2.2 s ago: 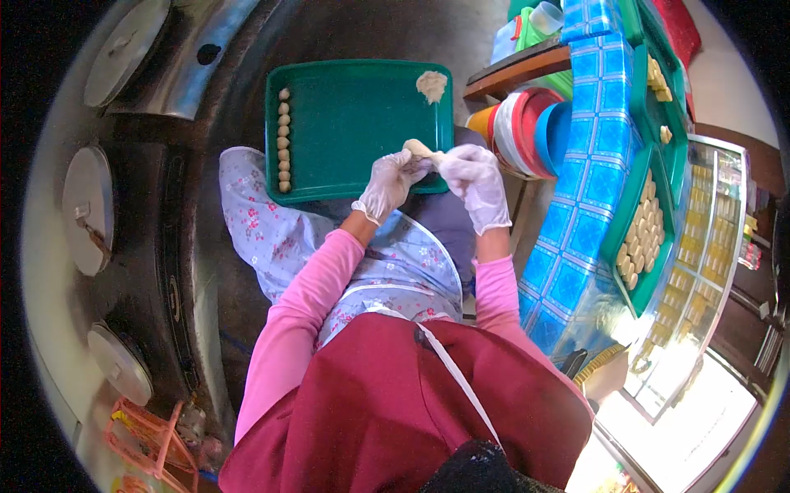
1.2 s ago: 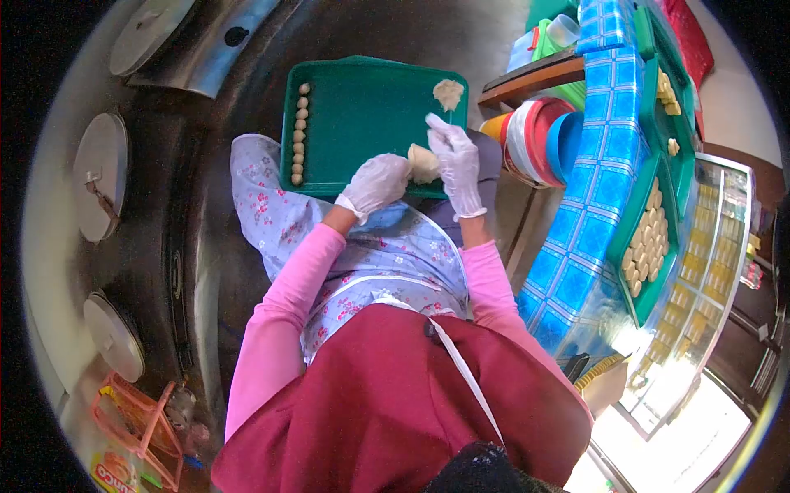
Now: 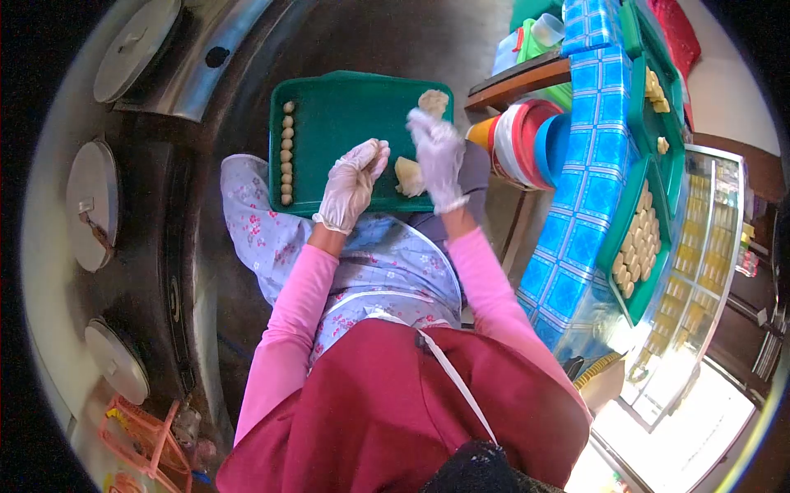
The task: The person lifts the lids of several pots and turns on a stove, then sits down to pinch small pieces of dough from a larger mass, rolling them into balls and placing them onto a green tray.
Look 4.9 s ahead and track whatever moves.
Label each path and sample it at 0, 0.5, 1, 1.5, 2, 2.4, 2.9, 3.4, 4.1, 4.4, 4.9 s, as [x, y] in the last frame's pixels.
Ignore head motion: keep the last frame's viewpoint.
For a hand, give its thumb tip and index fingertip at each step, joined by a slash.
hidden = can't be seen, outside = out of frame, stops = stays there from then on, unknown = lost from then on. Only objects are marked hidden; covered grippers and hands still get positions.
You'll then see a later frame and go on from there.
small dough ball: [380, 147] [374, 139] [382, 143] [391, 161] [404, 164] [385, 151] [390, 157] [387, 164] [383, 161] [370, 158] [308, 101]
left hand: [369, 145]/[375, 141] [360, 146]/[363, 137] [376, 150]/[380, 141] [385, 157]/[386, 153] [406, 165]/[406, 162] [350, 150]/[374, 148] [386, 166]/[385, 152] [377, 161]/[380, 156] [373, 161]/[373, 155] [371, 167]/[370, 158] [323, 182]/[318, 166]
right hand: [416, 129]/[413, 123] [427, 114]/[430, 102] [389, 149]/[390, 140] [424, 171]/[424, 173] [441, 131]/[436, 131] [424, 119]/[424, 117] [394, 157]/[395, 146] [392, 168]/[392, 159] [386, 165]/[383, 158] [374, 160]/[371, 155] [310, 99]/[306, 91]

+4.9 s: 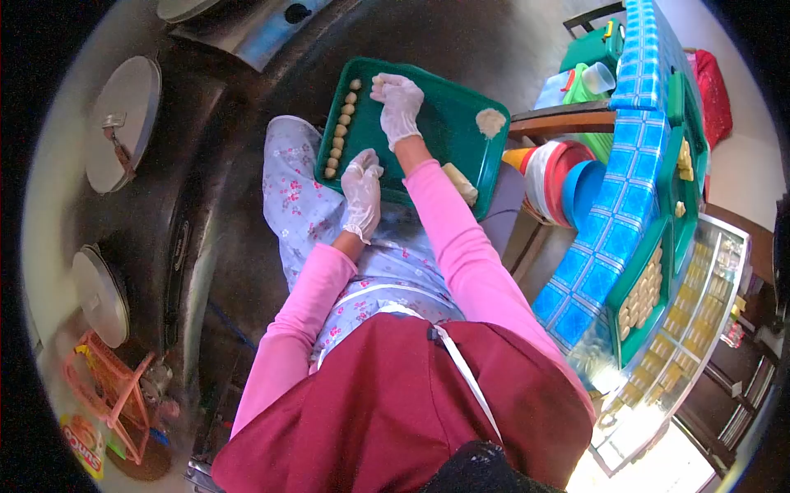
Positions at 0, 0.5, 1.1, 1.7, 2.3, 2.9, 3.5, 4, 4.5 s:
small dough ball: [377, 85] [388, 140] [452, 176] [443, 167] [381, 86] [357, 78] stops
left hand: [374, 167]/[371, 150] [380, 141]/[385, 135] [456, 172]/[459, 173] [439, 168]/[438, 159] [363, 138]/[376, 145] [388, 148]/[394, 151] [459, 183]/[471, 188] [468, 172]/[475, 171] [431, 140]/[432, 133]
right hand: [381, 84]/[379, 75] [389, 138]/[388, 130] [472, 180]/[470, 177] [448, 170]/[447, 165] [387, 85]/[384, 76] [465, 105]/[461, 100] [472, 189]/[475, 193] [480, 182]/[476, 174] [482, 127]/[486, 120]

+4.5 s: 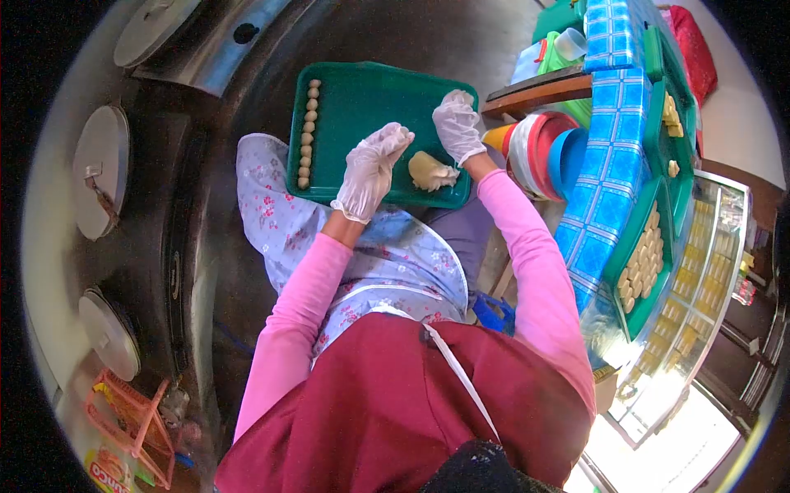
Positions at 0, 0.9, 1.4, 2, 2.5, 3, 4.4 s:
small dough ball: [404, 133] [413, 142] [414, 147] [416, 147] [433, 164] [433, 165] [326, 87]
left hand: [391, 134]/[392, 127] [409, 145]/[409, 138] [406, 145]/[406, 140] [412, 149]/[410, 140] [437, 167]/[438, 167] [427, 166]/[433, 161] [329, 170]/[320, 154]
right hand: [450, 111]/[452, 103] [417, 140]/[418, 135] [418, 150]/[420, 143] [430, 147]/[428, 137] [441, 177]/[443, 176] [443, 167]/[440, 161] [327, 79]/[332, 70]

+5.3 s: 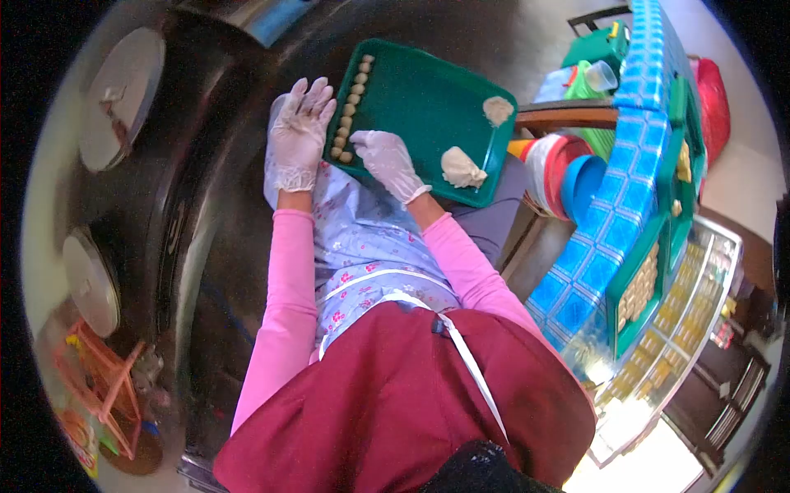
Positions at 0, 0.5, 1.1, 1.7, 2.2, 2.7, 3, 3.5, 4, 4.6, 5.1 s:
small dough ball: hidden hidden hidden [468, 144] [459, 124] [470, 139] [464, 142] [474, 161] [479, 158] [469, 149] [464, 151]
left hand: [292, 98]/[309, 83] [461, 171]/[472, 179] [461, 166]/[470, 169] [459, 139]/[461, 133] [453, 123]/[450, 116] [465, 139]/[466, 132] [458, 136]/[459, 131] [468, 159]/[467, 155] [475, 163]/[476, 154] [464, 152]/[457, 137] [462, 148]/[459, 141]
right hand: [360, 148]/[353, 146] [460, 155]/[466, 152] [482, 187]/[480, 189] [508, 114]/[509, 113] [487, 120]/[484, 119] [475, 142]/[475, 131] [486, 152]/[484, 144] [488, 178]/[486, 180] [488, 159]/[486, 152] [474, 155]/[479, 149] [470, 160]/[468, 150]

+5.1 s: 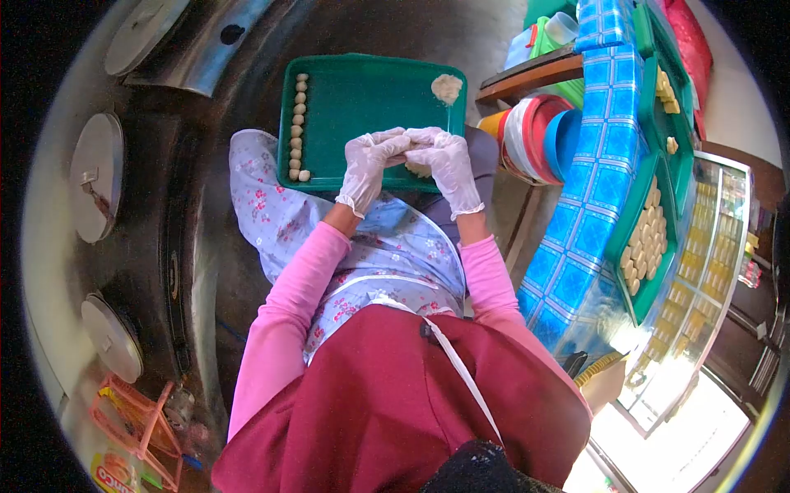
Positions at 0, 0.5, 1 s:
small dough ball: [406, 141] [392, 134] [305, 162]
left hand: [403, 138]/[402, 131] [390, 144]/[370, 117] [221, 158]/[214, 149]
right hand: [414, 148]/[410, 138] [403, 134]/[398, 130] [305, 159]/[304, 160]

